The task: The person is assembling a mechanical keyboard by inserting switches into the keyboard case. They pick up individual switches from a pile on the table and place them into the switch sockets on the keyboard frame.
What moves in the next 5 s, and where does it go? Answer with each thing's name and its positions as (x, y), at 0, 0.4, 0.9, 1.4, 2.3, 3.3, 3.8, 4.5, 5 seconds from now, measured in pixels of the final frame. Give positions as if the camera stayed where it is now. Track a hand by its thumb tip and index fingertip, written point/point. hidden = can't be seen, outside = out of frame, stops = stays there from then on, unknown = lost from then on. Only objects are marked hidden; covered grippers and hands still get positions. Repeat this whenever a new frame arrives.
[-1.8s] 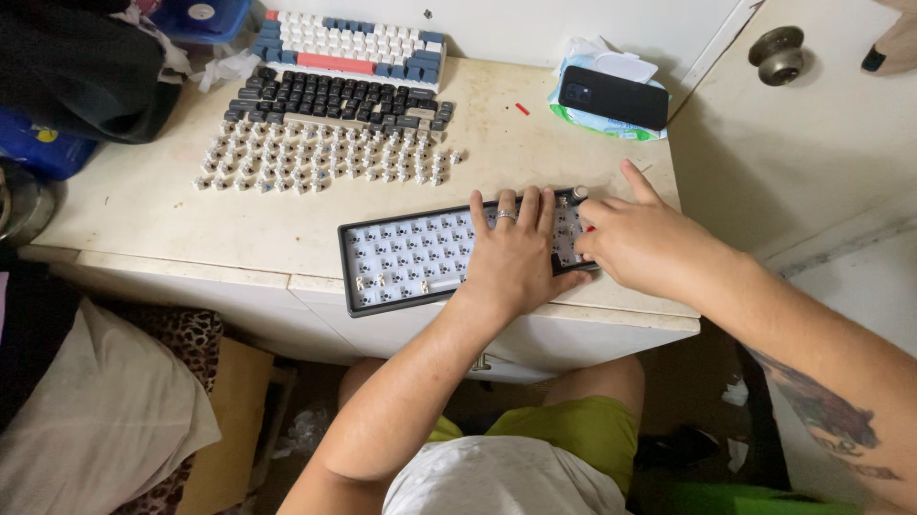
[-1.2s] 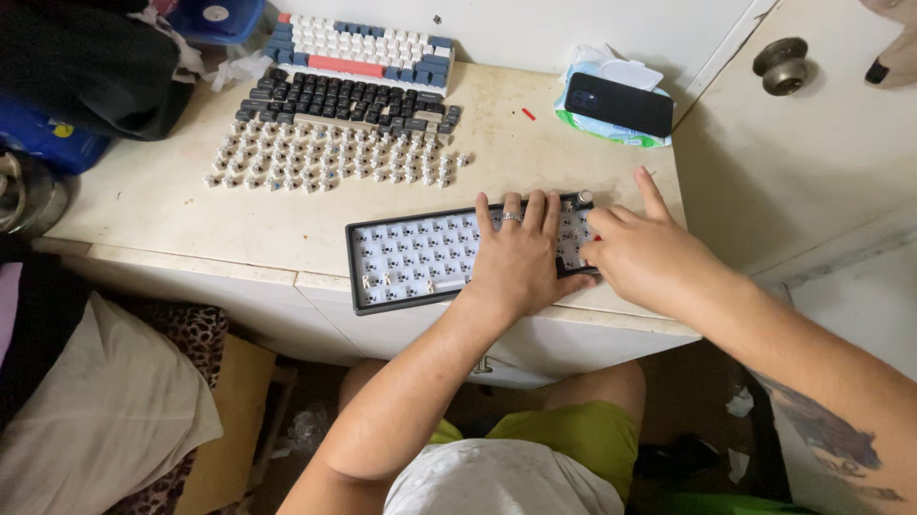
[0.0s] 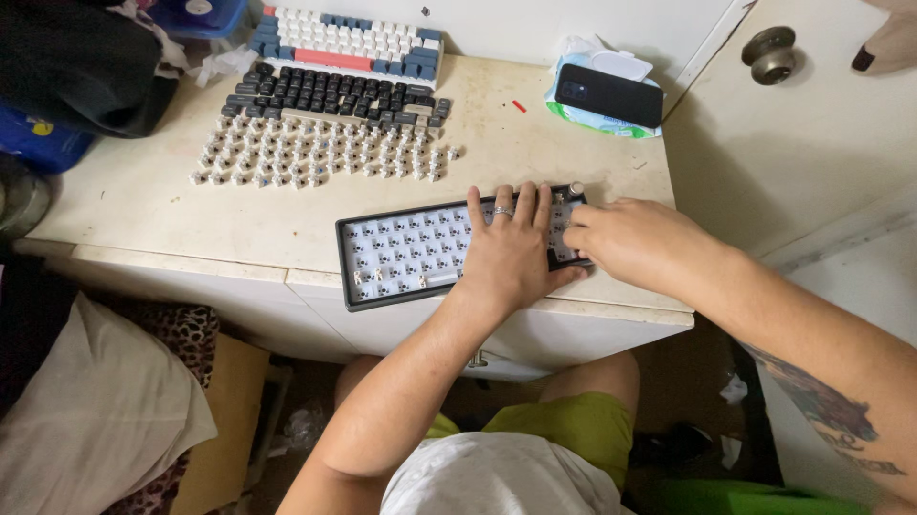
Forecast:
red switch puller: hidden hidden (586, 233) (583, 227) (590, 239) (462, 203) (403, 213) (455, 170) (607, 252)
left hand: (584, 278)/(539, 183) (583, 277)/(538, 182) (583, 280)/(539, 184) (582, 278)/(539, 184) (581, 277)/(558, 196) (420, 199)/(408, 188) (348, 200)/(339, 198) (455, 221)/(435, 181) (599, 287)/(554, 188)
right hand: (594, 252)/(586, 249) (590, 266)/(590, 257) (598, 263)/(593, 253) (598, 258)/(595, 254) (592, 268)/(589, 256) (459, 208)/(453, 198) (401, 219)/(401, 216) (457, 179)/(453, 170) (613, 258)/(617, 254)

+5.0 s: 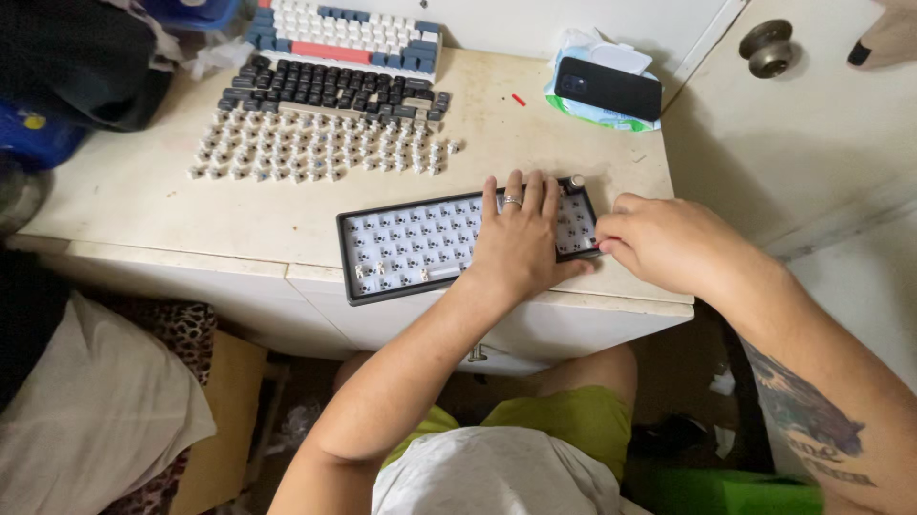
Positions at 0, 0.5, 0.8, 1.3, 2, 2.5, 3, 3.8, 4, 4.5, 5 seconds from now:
red switch puller: (600, 240) hidden hidden hidden (608, 225) (609, 222) (608, 229) (603, 229) (605, 218) (637, 195) (562, 202)
white keyboard switch: hidden hidden hidden hidden hidden hidden hidden hidden hidden (608, 214) (535, 195)
left hand: (591, 275)/(549, 176) (593, 270)/(551, 177) (594, 271)/(553, 179) (596, 270)/(557, 179) (595, 269)/(556, 177) (597, 259)/(564, 181) (596, 258)/(577, 195) (593, 260)/(576, 199) (593, 260)/(576, 199) (591, 260)/(574, 198) (534, 217)/(526, 188)
right hand: (606, 246)/(610, 243) (620, 250)/(608, 244) (617, 248)/(601, 242) (612, 246)/(610, 242) (624, 251)/(610, 242) (617, 250)/(604, 240) (618, 253)/(606, 241) (615, 251)/(604, 243) (612, 243)/(604, 239) (633, 225)/(622, 214) (548, 214)/(544, 193)

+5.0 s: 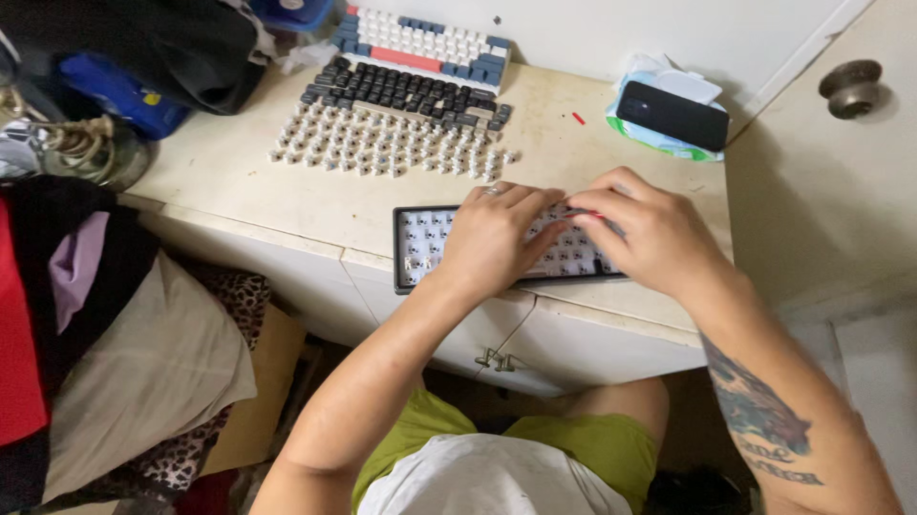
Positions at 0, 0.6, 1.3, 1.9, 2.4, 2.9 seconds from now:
red switch puller: (590, 213) (491, 194) (493, 179) (576, 169) (549, 172) (558, 170)
black keyboard case with white plate: (521, 246) (521, 246) (521, 246) (548, 238) (561, 239) (561, 239)
white keyboard switch: (565, 205) (411, 168) hidden hidden hidden hidden
left hand: (562, 225)/(556, 197) (414, 169)/(406, 156) (435, 218)/(420, 170) (481, 297)/(472, 186) unknown
right hand: (576, 224)/(573, 203) (480, 199)/(479, 190) (489, 183)/(490, 179) (578, 172)/(584, 173) (556, 178)/(559, 175) (562, 179)/(565, 177)

